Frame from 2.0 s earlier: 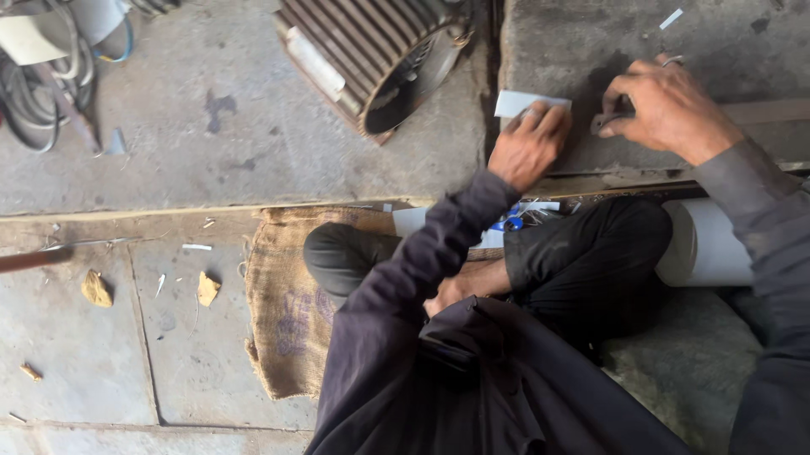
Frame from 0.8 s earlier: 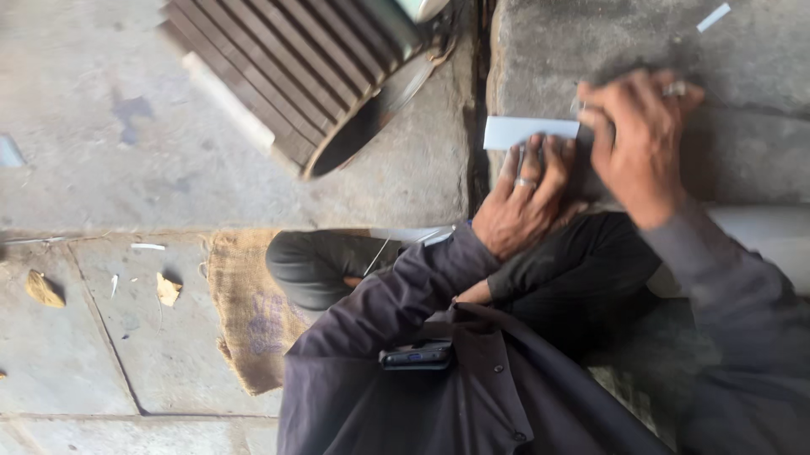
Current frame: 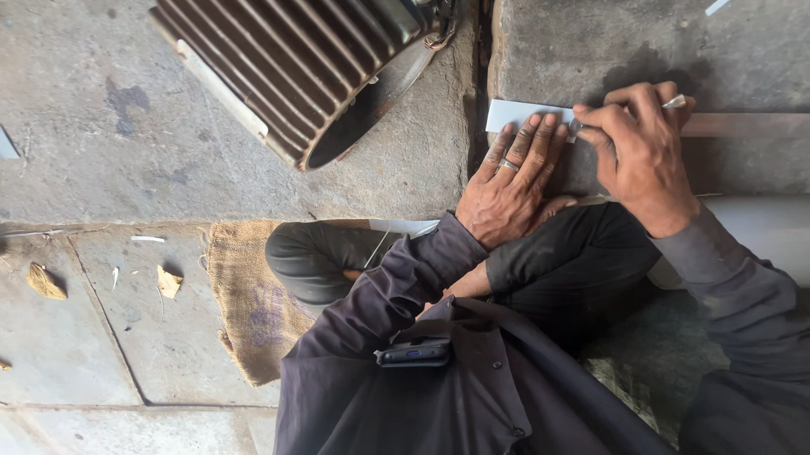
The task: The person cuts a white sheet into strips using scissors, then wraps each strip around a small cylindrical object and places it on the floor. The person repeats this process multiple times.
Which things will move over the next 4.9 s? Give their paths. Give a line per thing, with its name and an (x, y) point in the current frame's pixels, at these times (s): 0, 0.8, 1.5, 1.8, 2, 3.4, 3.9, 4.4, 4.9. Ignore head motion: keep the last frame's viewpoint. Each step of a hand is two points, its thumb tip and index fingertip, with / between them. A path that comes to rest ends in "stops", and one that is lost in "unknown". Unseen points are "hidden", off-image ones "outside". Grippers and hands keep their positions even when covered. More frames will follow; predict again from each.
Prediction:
white paper strip: (532, 119) (542, 100) (543, 218) (536, 227) (536, 231) (531, 37) (537, 68) (541, 63) (542, 57)
long flat metal blade: (721, 125) (772, 82) outside outside outside (791, 74) (747, 49) (767, 45) (764, 53)
left hand: (575, 204)/(560, 127) (568, 167)/(550, 100) (525, 232)/(533, 211) (525, 237)/(547, 220) (519, 242)/(541, 222) (595, 110)/(572, 45) (623, 152)/(576, 76) (618, 143)/(581, 70) (582, 126)/(566, 51)
right hand: (580, 128)/(584, 120) (578, 122)/(595, 101) (572, 210)/(585, 211) (556, 216)/(569, 212) (546, 223)/(561, 221) (635, 77)/(658, 57) (594, 59)/(600, 45) (602, 31)/(613, 28) (601, 46)/(602, 34)

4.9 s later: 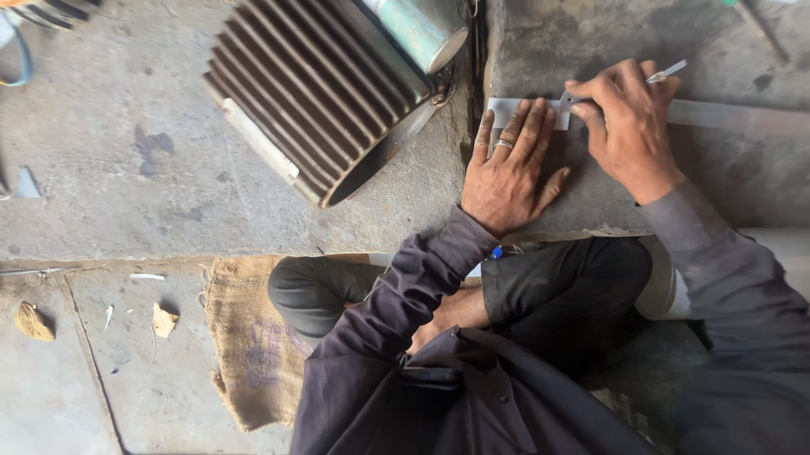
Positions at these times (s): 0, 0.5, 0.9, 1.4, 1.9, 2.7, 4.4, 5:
white paper strip: (528, 114) (529, 116) (544, 128) (522, 180) (507, 270) (478, 348) (435, 139) (443, 135)
long flat metal blade: (711, 115) (701, 129) (693, 147) (693, 147) (693, 147) (693, 147) hidden hidden
left hand: (566, 172)/(548, 109) (567, 175)/(549, 113) (563, 143)/(560, 128) (541, 200)/(548, 168) (495, 270)/(491, 230) (455, 335)/(459, 309) (359, 298)/(366, 276) (351, 305)/(358, 283)
right hand: (577, 105)/(578, 95) (573, 142)/(574, 129) (618, 133)/(624, 118) (581, 190)/(588, 173) (523, 259)/(530, 244) (443, 365)/(463, 333) (418, 127)/(422, 111) (426, 137)/(455, 113)

